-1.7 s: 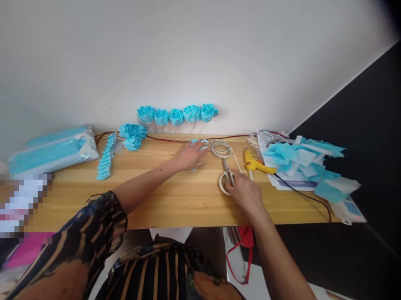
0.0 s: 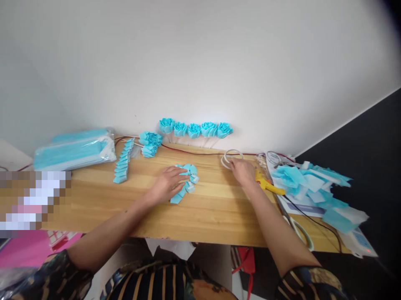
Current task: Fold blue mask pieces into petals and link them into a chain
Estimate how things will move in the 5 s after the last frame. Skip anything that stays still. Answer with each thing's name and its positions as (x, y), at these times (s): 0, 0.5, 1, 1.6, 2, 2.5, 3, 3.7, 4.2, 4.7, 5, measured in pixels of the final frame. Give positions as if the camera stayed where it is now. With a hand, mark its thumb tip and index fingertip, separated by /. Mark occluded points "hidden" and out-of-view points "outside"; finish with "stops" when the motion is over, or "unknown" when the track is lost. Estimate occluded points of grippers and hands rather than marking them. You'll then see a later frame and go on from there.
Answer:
white tape roll: (232, 159) (241, 155) (238, 158) stops
pile of loose folded blue petals: (185, 181) (187, 181) (185, 182) (185, 181) (183, 180) (186, 175) (187, 160) (183, 162) (180, 161) (174, 166) (170, 183)
left hand: (183, 182)/(189, 179) (183, 181)/(187, 178) (181, 181)/(186, 175) (181, 179)/(186, 174) (175, 170)/(179, 165) (183, 212)/(190, 203) (185, 171)/(189, 165) (132, 164)/(125, 163) (119, 157)/(119, 159) (126, 152)/(124, 154) (131, 152)/(128, 152)
right hand: (230, 163)/(230, 163) (238, 161)/(239, 161) (236, 162)/(236, 159) (313, 178)/(312, 173) unknown

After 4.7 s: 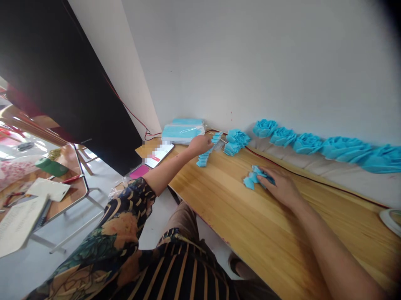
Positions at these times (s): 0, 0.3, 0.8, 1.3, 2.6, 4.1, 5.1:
pile of loose folded blue petals: (257, 177) (250, 193) (247, 195) (246, 199) (250, 203) stops
chain of linked blue petals: (209, 148) (210, 149) (208, 144) (203, 141) (191, 139) (207, 139) (269, 180)
left hand: (212, 143)/(209, 145) (214, 145)/(212, 144) (207, 137)/(207, 141) (200, 132)/(202, 136) (188, 140)/(190, 144) (197, 135)/(200, 140) (294, 195)/(301, 198)
right hand: (258, 176)/(256, 170) (255, 194)/(251, 182) (252, 200)/(248, 183) (253, 193)/(246, 177) (213, 155)/(213, 158) (234, 154)/(233, 148) (328, 210)/(326, 194)

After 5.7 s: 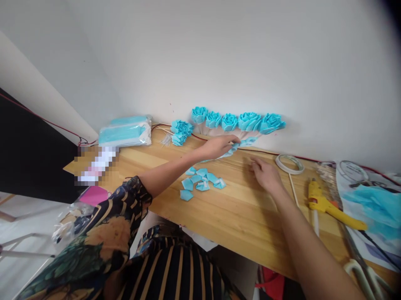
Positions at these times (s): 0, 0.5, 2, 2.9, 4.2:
chain of linked blue petals: (229, 152) (236, 164) (221, 160) stops
left hand: (229, 146)/(238, 146) (236, 160)/(245, 161) (192, 145)/(197, 142) (164, 135)/(165, 138) (166, 135)/(171, 135)
right hand: (252, 163)/(248, 159) (255, 165)/(253, 162) (259, 160)/(256, 154) (259, 157)/(253, 158) (258, 158)/(252, 158)

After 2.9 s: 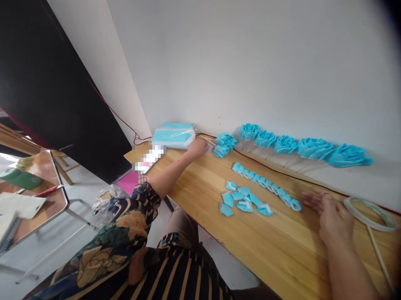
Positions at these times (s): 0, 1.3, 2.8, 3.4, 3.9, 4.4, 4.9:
left hand: (207, 144)/(206, 147) (208, 145)/(212, 145) (213, 149)/(208, 143) (213, 150)/(209, 140) (213, 150)/(213, 137) (206, 153)/(208, 141) (205, 144)/(207, 139)

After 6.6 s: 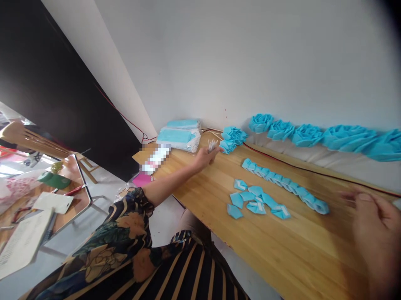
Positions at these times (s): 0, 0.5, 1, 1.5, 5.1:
bundle of thin white strips: (211, 148) (231, 182) (225, 187) (235, 185) (212, 147)
plastic-wrapped packs of blue masks: (179, 135) (179, 135) (179, 135) (179, 135) (178, 102)
left hand: (222, 148)/(223, 152) (256, 184)/(236, 186) (246, 191)/(231, 184) (238, 190)/(233, 197) (166, 104)/(168, 103)
right hand: (356, 195)/(339, 188) (241, 169)/(231, 156) (239, 180)/(227, 179) (243, 182)/(233, 183) unknown

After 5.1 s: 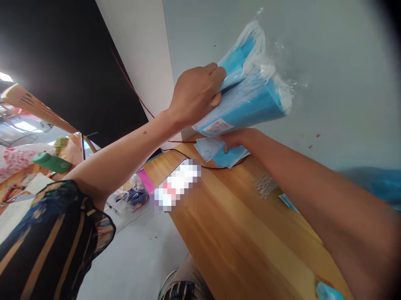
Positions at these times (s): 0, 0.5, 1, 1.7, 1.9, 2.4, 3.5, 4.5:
plastic-wrapped packs of blue masks: (241, 90) (233, 93) (223, 132) (218, 124) (217, 125) (221, 125) (225, 142) (225, 142)
stack of flat blue mask pieces: hidden (247, 168) hidden hidden hidden (352, 220) hidden outside
left hand: (214, 91)/(216, 88) (225, 94)/(230, 95) (240, 145)/(238, 117) (224, 128)/(221, 113) (217, 118)/(217, 115) (223, 140)/(236, 118) outside/(384, 290) outside/(351, 290)

